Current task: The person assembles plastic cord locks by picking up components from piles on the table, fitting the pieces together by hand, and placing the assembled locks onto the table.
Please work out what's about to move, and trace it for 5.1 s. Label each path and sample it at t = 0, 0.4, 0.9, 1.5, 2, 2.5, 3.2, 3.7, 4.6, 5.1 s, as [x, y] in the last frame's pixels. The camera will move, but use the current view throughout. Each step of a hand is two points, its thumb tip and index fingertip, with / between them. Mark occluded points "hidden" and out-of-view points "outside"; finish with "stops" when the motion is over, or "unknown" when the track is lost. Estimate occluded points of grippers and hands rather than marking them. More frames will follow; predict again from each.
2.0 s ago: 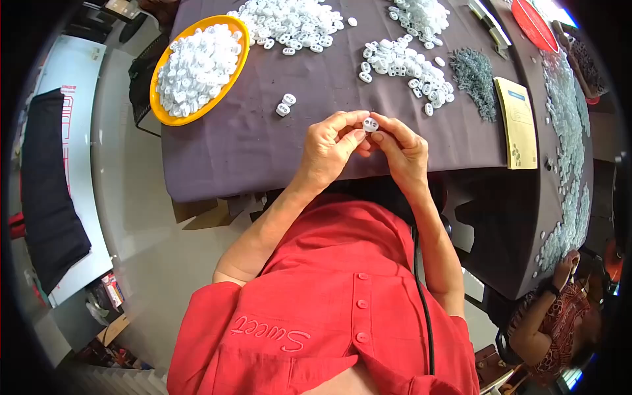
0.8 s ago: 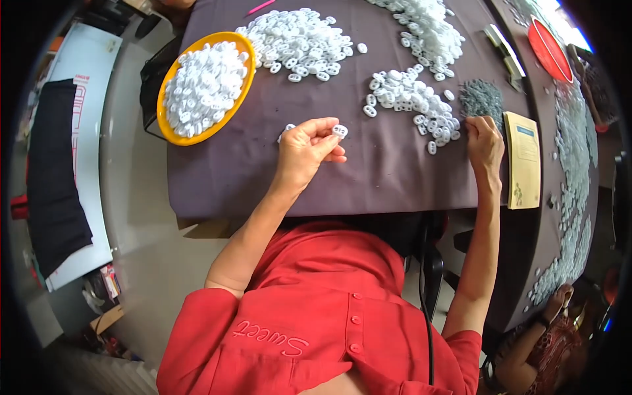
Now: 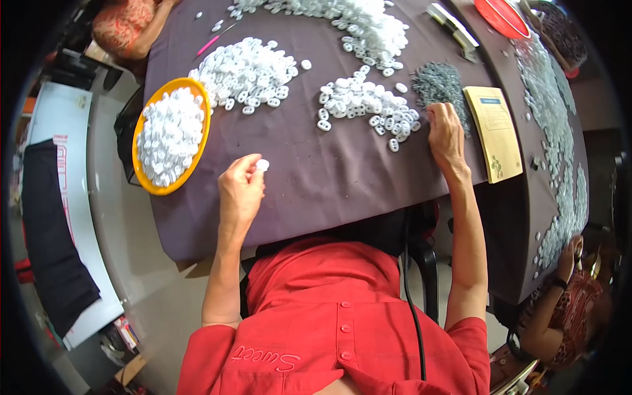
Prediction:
white plastic cord lock: [262, 165] [253, 169] [241, 174] stops
small gray metal spring: hidden hidden [431, 139] [410, 145] [391, 151] [392, 159] [397, 151] [400, 149] [393, 153] [389, 155]
left hand: [263, 168]/[261, 157] [285, 161]/[281, 147] [430, 141]/[430, 143] [414, 129]/[413, 142] [389, 146]/[390, 156] [388, 152]/[391, 163] [395, 148]/[396, 156] [397, 143]/[398, 155] [390, 142]/[389, 152] [385, 147]/[384, 156]
right hand: [432, 113]/[432, 109] [437, 118]/[438, 109] [436, 143]/[435, 134] [429, 129]/[430, 122] [395, 161]/[392, 151] [398, 161]/[394, 156] [400, 153]/[398, 150] [404, 151]/[400, 151] [414, 144]/[419, 135] [400, 157]/[399, 147]

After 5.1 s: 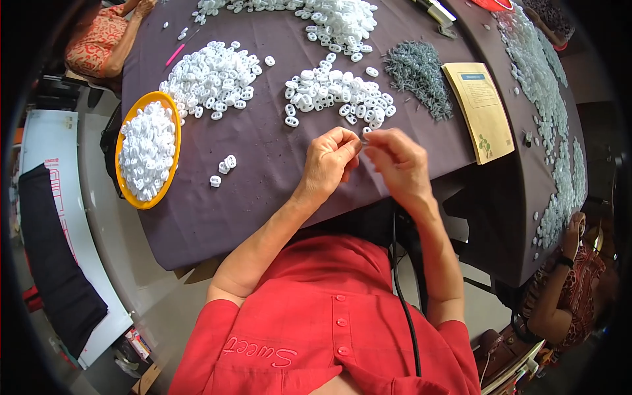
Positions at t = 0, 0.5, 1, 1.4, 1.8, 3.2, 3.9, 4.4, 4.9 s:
white plastic cord lock body: hidden hidden hidden hidden hidden hidden [369, 131] [363, 137] [356, 144]
small gray metal spring: [364, 144] [376, 145] [368, 146] [347, 143] [346, 143] hidden hidden [341, 149] [338, 144]
left hand: [358, 137]/[359, 146] [355, 120]/[352, 119] [341, 141]/[340, 138] [344, 147]/[339, 143] [341, 147]/[338, 142] [335, 152]/[336, 149] [336, 153]/[337, 156] [336, 150]/[337, 155] [332, 146]/[336, 149]
right hand: [376, 145]/[374, 135] [379, 145]/[377, 142] [374, 148]/[372, 147] [352, 143]/[349, 141] [350, 143]/[349, 140] [350, 153]/[344, 151] [353, 154]/[351, 151] [369, 135]/[376, 132] [362, 144]/[355, 136]

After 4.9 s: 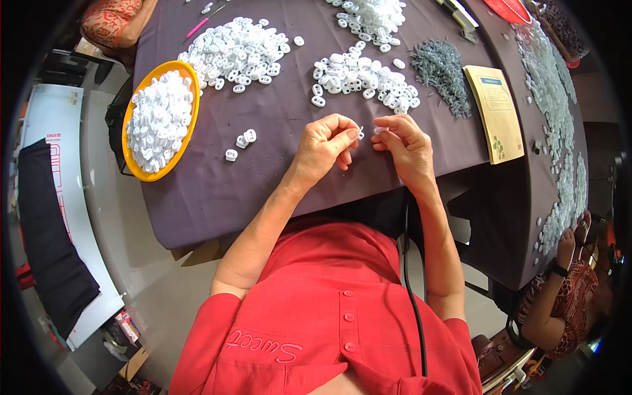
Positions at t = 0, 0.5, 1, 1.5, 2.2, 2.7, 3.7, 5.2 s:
white plastic cord lock body: [379, 130] [377, 129] [372, 130] [369, 131] [363, 131] [359, 121] [363, 127] [361, 128]
right hand: [384, 131]/[378, 123] [377, 133]/[374, 118] [375, 131]/[370, 120] [374, 132]/[369, 122] [370, 132]/[362, 123] [363, 129]/[358, 113] [360, 136]/[358, 117] [359, 134]/[358, 119]

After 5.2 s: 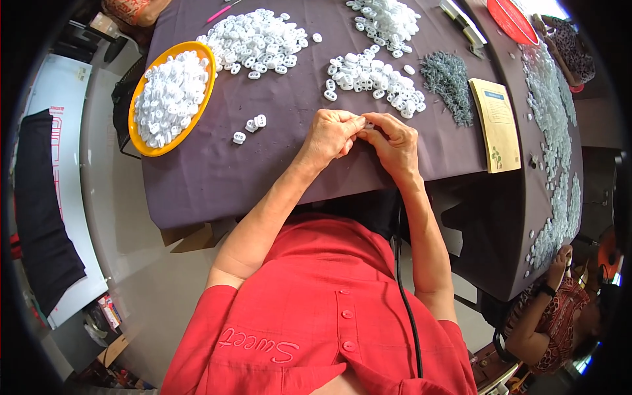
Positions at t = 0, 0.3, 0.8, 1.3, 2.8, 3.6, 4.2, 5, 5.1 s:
white plastic cord lock body: [368, 124] [369, 125] [364, 122] [361, 123] [239, 118] stops
white plastic cord lock plunger: hidden hidden hidden hidden hidden [361, 106] [358, 131] stops
small gray metal spring: hidden hidden hidden hidden hidden [390, 130] [365, 127] stops
left hand: [364, 117]/[366, 129] [364, 117]/[365, 130] [360, 114]/[363, 128] [360, 120]/[363, 134] [336, 102]/[337, 99] [358, 101]/[359, 106] [356, 124]/[359, 134] [356, 129]/[358, 137] [357, 130]/[358, 138]
right hand: [365, 131]/[365, 117] [365, 131]/[365, 118] [363, 129]/[363, 112] [367, 132]/[366, 122] [432, 115]/[432, 113] [394, 132]/[396, 128] [370, 129]/[366, 125] [365, 133]/[367, 122] [364, 132]/[366, 123]

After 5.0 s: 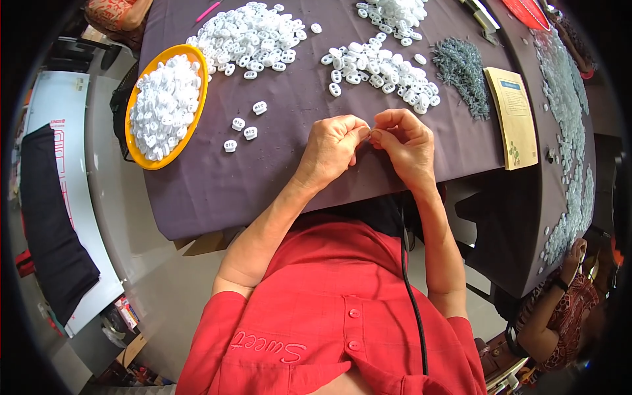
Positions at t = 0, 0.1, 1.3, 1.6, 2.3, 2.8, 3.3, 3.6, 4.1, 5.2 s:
white plastic cord lock body: hidden hidden [382, 95] [376, 105] [365, 113] [363, 107] [364, 108] [363, 112] stops
white plastic cord lock plunger: [368, 134] [369, 134] [362, 122] [359, 122] [361, 124] hidden hidden hidden hidden hidden
small gray metal spring: [371, 130] [372, 130] [365, 116] [361, 119] hidden hidden hidden hidden hidden hidden
left hand: [366, 128]/[368, 136] [366, 129]/[368, 137] [358, 117]/[362, 122] [357, 117]/[361, 122] [357, 116]/[362, 123] [356, 108]/[364, 113] [357, 108]/[364, 116] stops
right hand: [376, 132]/[377, 120] [375, 131]/[376, 121] [388, 94]/[388, 89] [379, 108]/[380, 100] [371, 114]/[371, 107] [365, 118]/[367, 99] [367, 119]/[366, 99] [366, 123]/[364, 102] [365, 120]/[362, 101] [365, 123]/[359, 105]

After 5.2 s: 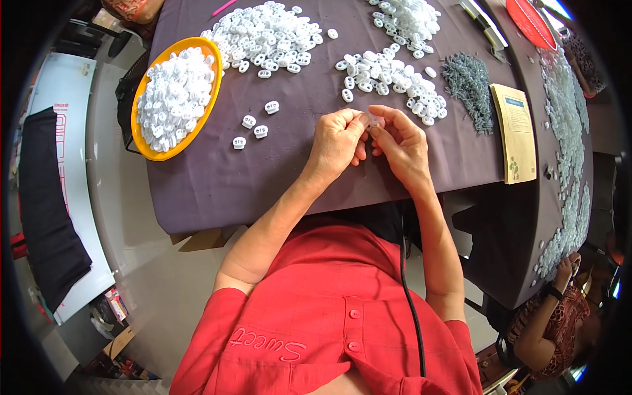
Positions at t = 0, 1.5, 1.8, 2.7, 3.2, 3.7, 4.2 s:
white plastic cord lock body: [372, 121] [374, 125] [374, 124] [356, 128] [330, 128] [304, 129] [277, 132]
left hand: [366, 114]/[373, 127] [367, 119]/[370, 134] [366, 117]/[369, 134] [352, 124]/[355, 135] [279, 125]/[274, 134] [318, 106]/[317, 104] [369, 89]/[370, 85]
right hand: [374, 130]/[369, 112] [375, 131]/[370, 115] [374, 130]/[369, 117] [373, 135]/[368, 121] [468, 118]/[466, 111] [460, 118]/[461, 117] [452, 121]/[456, 121]

